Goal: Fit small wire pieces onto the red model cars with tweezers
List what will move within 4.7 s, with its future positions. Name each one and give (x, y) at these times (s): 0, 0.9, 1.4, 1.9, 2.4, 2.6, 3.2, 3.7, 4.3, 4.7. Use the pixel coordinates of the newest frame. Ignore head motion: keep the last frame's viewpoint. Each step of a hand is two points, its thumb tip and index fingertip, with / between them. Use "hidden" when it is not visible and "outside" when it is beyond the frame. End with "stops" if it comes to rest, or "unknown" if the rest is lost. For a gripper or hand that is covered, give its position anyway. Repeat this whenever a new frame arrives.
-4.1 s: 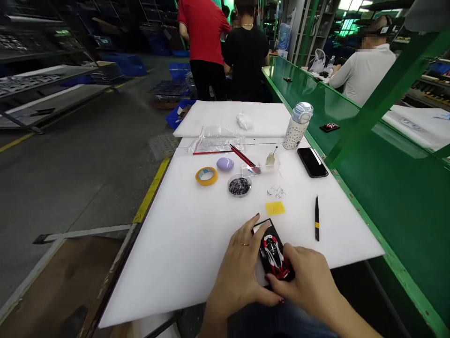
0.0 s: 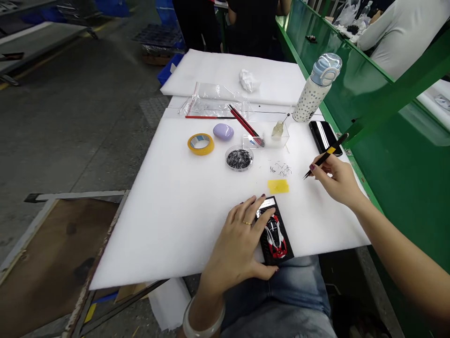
black tweezers with yellow band: (326, 155) (313, 152) (313, 153) (303, 155) (309, 155) (308, 155) (309, 159) (306, 184) (321, 209) (320, 241)
tiny wire piece: hidden hidden hidden hidden hidden hidden (282, 174) (277, 189) (287, 202) (288, 217)
right hand: (311, 167)/(313, 168) (293, 161)/(302, 160) (293, 161)/(304, 160) (284, 164)/(293, 163) (289, 163)/(299, 162) (289, 164)/(297, 164) (289, 166)/(300, 168) (282, 191)/(295, 190) (303, 204)/(314, 211) (304, 230)/(317, 243)

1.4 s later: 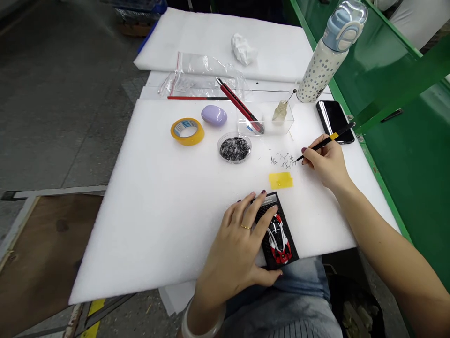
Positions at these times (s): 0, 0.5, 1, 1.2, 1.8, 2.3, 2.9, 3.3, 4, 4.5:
red and white model car on black base: (278, 235) (279, 234) (279, 235) (279, 235) (280, 234) (280, 231) (281, 232) (284, 229) (291, 229) (294, 229)
black tweezers with yellow band: (326, 142) (314, 144) (321, 143) (319, 144) (324, 150) (319, 182) (340, 217) (336, 254) (326, 253) (323, 254)
tiny wire piece: hidden hidden hidden hidden (286, 166) (280, 185) (294, 201) (295, 219) (285, 222) (285, 223)
left hand: (280, 272)/(275, 209) (280, 271)/(276, 208) (280, 273)/(275, 208) (281, 274)/(275, 208) (280, 272)/(275, 208) (282, 274)/(275, 208) (281, 273)/(273, 208) (290, 277)/(273, 202) (305, 283)/(277, 202) (305, 280)/(277, 204)
right hand: (299, 150)/(311, 149) (288, 154)/(299, 153) (294, 152)/(306, 152) (293, 154)/(304, 154) (296, 158)/(307, 160) (287, 188)/(301, 186) (313, 206)/(327, 213) (314, 236)/(329, 251) (305, 237)/(321, 251) (301, 238)/(317, 253)

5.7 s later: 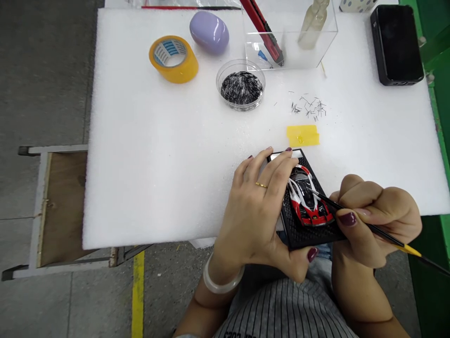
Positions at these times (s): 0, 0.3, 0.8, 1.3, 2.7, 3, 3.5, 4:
red and white model car on black base: (308, 197) (307, 198) (307, 197) (324, 196) outside outside outside hidden
red and white model car on black base: hidden hidden hidden hidden outside outside (309, 208) (306, 205)
black tweezers with yellow band: (380, 233) (380, 233) (405, 213) (397, 232) hidden outside (407, 111) outside
left hand: (338, 256)/(300, 163) (339, 258)/(296, 164) (329, 252)/(298, 162) (353, 227)/(330, 176) (273, 192)/(271, 171) (300, 221)/(289, 166) (287, 224)/(288, 170) (288, 234)/(289, 167)
right hand: (338, 209)/(358, 229) (339, 208)/(359, 228) (396, 200)/(397, 196) (345, 214)/(366, 207) outside outside (363, 80)/(339, 104) unknown

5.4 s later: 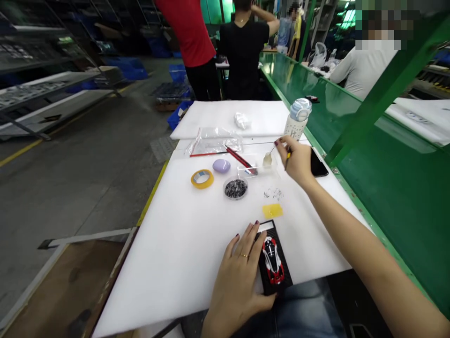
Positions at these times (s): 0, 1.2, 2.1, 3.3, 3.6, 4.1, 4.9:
black tweezers with yellow band: (288, 157) (290, 174) (289, 198) (292, 198) (302, 231) (305, 244) (304, 245)
tiny wire piece: hidden hidden (261, 219) (267, 214) (273, 237) (274, 244) (272, 247)
left hand: (270, 287)/(266, 235) (290, 304)/(266, 229) (291, 303)/(268, 231) (288, 304)/(267, 231) (291, 305)/(267, 231) stops
right hand: (275, 143)/(276, 146) (273, 182)/(279, 183) (267, 210)/(275, 210) (273, 208)/(280, 209) (288, 231)/(296, 235) (290, 242)/(297, 250) (287, 243)/(295, 252)

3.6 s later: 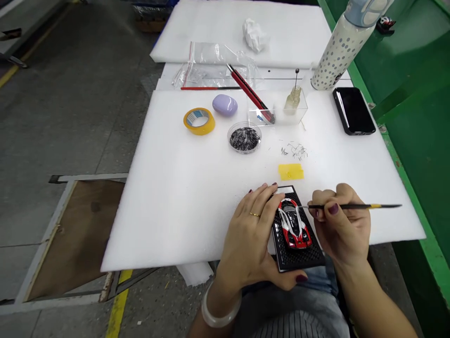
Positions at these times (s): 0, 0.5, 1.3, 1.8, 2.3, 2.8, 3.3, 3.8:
red and white model car on black base: (295, 227) (294, 229) (294, 228) (294, 229) (294, 228) (318, 229) (329, 224) (446, 185)
black tweezers with yellow band: (350, 207) (350, 224) (347, 225) (348, 225) (348, 226) (390, 254) (380, 246) outside
tiny wire piece: (300, 207) (298, 215) (294, 218) (293, 218) (293, 219) hidden hidden hidden
left hand: (313, 284)/(285, 196) (315, 287)/(286, 197) (318, 288)/(285, 198) (317, 287)/(286, 198) (317, 287)/(287, 198) (357, 278)/(301, 197) (364, 263)/(323, 203) (292, 223)/(292, 202)
right hand: (327, 204)/(335, 210) (324, 217)/(332, 227) (320, 218)/(328, 229) (318, 220)/(328, 230) (319, 221)/(329, 229) (360, 229)/(352, 231) (342, 234)/(364, 240) outside

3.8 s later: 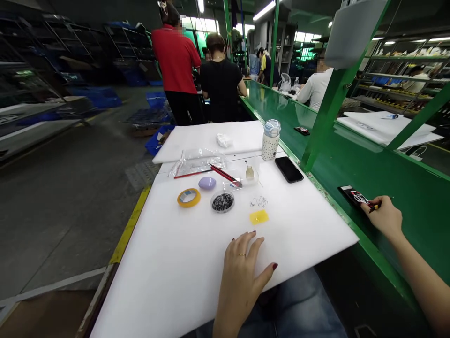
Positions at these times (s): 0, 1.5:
red and white model car on black base: (355, 198) (376, 214)
black tweezers with yellow band: (373, 206) (224, 234)
left hand: (266, 258)/(263, 240) (227, 243)/(238, 243)
right hand: (363, 200)/(375, 202) (284, 180)/(291, 165)

